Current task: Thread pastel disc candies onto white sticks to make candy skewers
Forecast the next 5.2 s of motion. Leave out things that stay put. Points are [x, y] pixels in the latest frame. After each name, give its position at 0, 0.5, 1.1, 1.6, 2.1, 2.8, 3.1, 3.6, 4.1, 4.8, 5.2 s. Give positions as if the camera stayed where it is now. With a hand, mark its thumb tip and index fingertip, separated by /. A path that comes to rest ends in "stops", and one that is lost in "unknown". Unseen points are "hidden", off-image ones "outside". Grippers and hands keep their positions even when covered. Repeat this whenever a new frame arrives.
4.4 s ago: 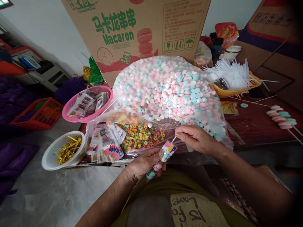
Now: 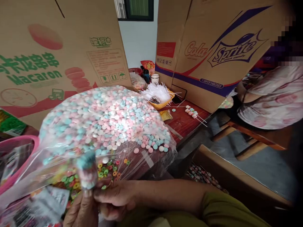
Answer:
pink and white candy skewer: [190, 113] [190, 113] [190, 113] [190, 113] [190, 113] [190, 113] [190, 113] [190, 113] [186, 116] [146, 160] [143, 170]
clear printed candy wrapper: hidden hidden hidden outside [46, 224] [123, 184] [135, 176] [136, 162] [125, 170] [115, 186] [119, 190]
left hand: [86, 193]/[93, 191] [116, 198]/[115, 204] outside outside [50, 216]/[59, 213] [128, 187]/[122, 195] [133, 177]/[130, 183] [133, 167]/[133, 172] [120, 178]/[124, 173] [107, 195]/[113, 188] [111, 195]/[117, 198]

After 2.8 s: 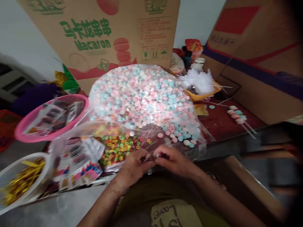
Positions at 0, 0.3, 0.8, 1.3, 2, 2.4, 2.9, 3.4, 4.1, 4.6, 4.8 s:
pink and white candy skewer: [235, 117] [235, 117] [235, 117] [229, 117] [171, 147] [166, 155] [164, 148] [163, 153] [160, 155] [156, 155] [153, 160]
clear printed candy wrapper: [150, 158] [161, 156] [163, 144] [153, 147] [144, 157] [148, 161] [146, 154] [148, 157] [147, 159] [152, 159] [144, 163]
left hand: [154, 163]/[147, 166] [158, 156]/[153, 160] [161, 148]/[159, 152] [148, 152]/[151, 149] [137, 160]/[142, 157] [142, 162]/[144, 167] [143, 157]/[144, 158] [156, 167]/[153, 158] [157, 169]/[148, 162] [162, 173]/[160, 144] [155, 182]/[159, 149]
right hand: [156, 157]/[157, 160] [164, 153]/[171, 158] [199, 128]/[200, 136] [235, 129]/[232, 127] [195, 147]/[185, 146] [193, 146]/[181, 146] [186, 146]/[177, 145] [186, 148]/[179, 149] [186, 148]/[180, 153] [173, 150]/[171, 154] [173, 152]/[168, 152]

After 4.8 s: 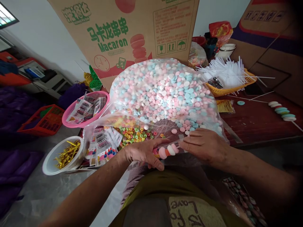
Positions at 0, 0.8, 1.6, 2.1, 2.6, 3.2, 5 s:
pink and white candy skewer: [166, 151] [166, 144] [162, 131] [161, 127] [164, 125] [167, 123] hidden
clear printed candy wrapper: [157, 153] [154, 144] [154, 165] [156, 158] [157, 152] [158, 146] [155, 142]
left hand: [166, 171]/[172, 142] [160, 161]/[167, 139] [159, 130]/[156, 123] [160, 140]/[155, 124] unknown
right hand: [187, 145]/[181, 146] [188, 146]/[180, 145] [161, 149]/[163, 149] [156, 146]/[161, 152] [160, 146]/[164, 151] [162, 145]/[166, 148] unknown

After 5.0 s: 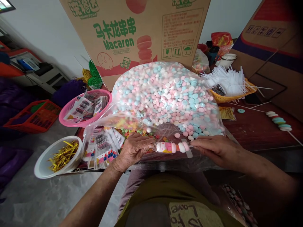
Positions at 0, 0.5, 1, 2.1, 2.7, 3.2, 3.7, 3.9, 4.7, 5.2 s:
pink and white candy skewer: hidden [177, 143] [176, 155] [173, 158] [171, 165] [168, 156] [168, 154] [170, 156] [172, 159] [175, 173]
clear printed candy wrapper: [161, 147] [161, 144] [165, 160] [163, 159] [168, 165] [159, 157] [159, 152] [160, 154] [164, 162] [168, 181]
left hand: [152, 149]/[156, 142] [154, 149]/[157, 142] [174, 174]/[174, 162] [173, 176]/[170, 163] [176, 183]/[177, 172] [160, 172]/[161, 164] [159, 154]/[155, 148] [168, 164]/[161, 153] [170, 185]/[174, 165] [170, 212]/[185, 199]

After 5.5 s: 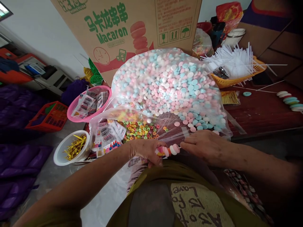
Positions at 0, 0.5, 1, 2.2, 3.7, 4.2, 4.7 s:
pink and white candy skewer: [167, 151] [172, 143] [161, 127] [152, 131] [150, 136] [150, 131] [152, 130]
clear printed candy wrapper: [160, 151] [151, 132] [143, 114] [138, 117] [133, 120] [134, 119] [136, 119]
left hand: [163, 170]/[170, 158] [163, 142]/[175, 127] [137, 128]/[116, 112] [141, 112]/[145, 116] [130, 114]/[137, 118] [134, 113]/[139, 116] [135, 114]/[142, 118]
right hand: [189, 147]/[186, 151] [185, 141]/[188, 148] [175, 138]/[177, 145] [163, 143]/[163, 150] [164, 146]/[165, 152] [160, 144]/[165, 153] [163, 142]/[163, 147]

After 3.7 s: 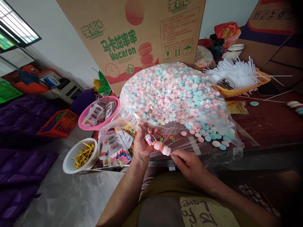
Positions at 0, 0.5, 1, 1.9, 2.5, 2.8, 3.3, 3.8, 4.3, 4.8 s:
pink and white candy skewer: [159, 146] [159, 141] [160, 140] [164, 137] [162, 140] [163, 140] [162, 140] [165, 141] [168, 146] [165, 142]
clear printed candy wrapper: [142, 130] [143, 129] [145, 128] [152, 128] [149, 133] [149, 135] [148, 131] [152, 133] [152, 131] [152, 134]
left hand: [140, 124]/[146, 128] [143, 123]/[148, 126] [144, 123]/[150, 128] [153, 126]/[160, 128] [142, 123]/[147, 126] [143, 124]/[150, 127] [146, 127]/[153, 128] [150, 128]/[157, 129] [155, 126]/[160, 129] [148, 125]/[158, 131]
right hand: [173, 156]/[173, 163] [169, 155]/[174, 164] [172, 152]/[171, 158] [173, 149]/[175, 158] [177, 151]/[175, 156] [181, 148]/[177, 145] [174, 151]/[170, 151] [166, 147]/[166, 139] [172, 139]/[170, 153] [167, 146]/[168, 150]

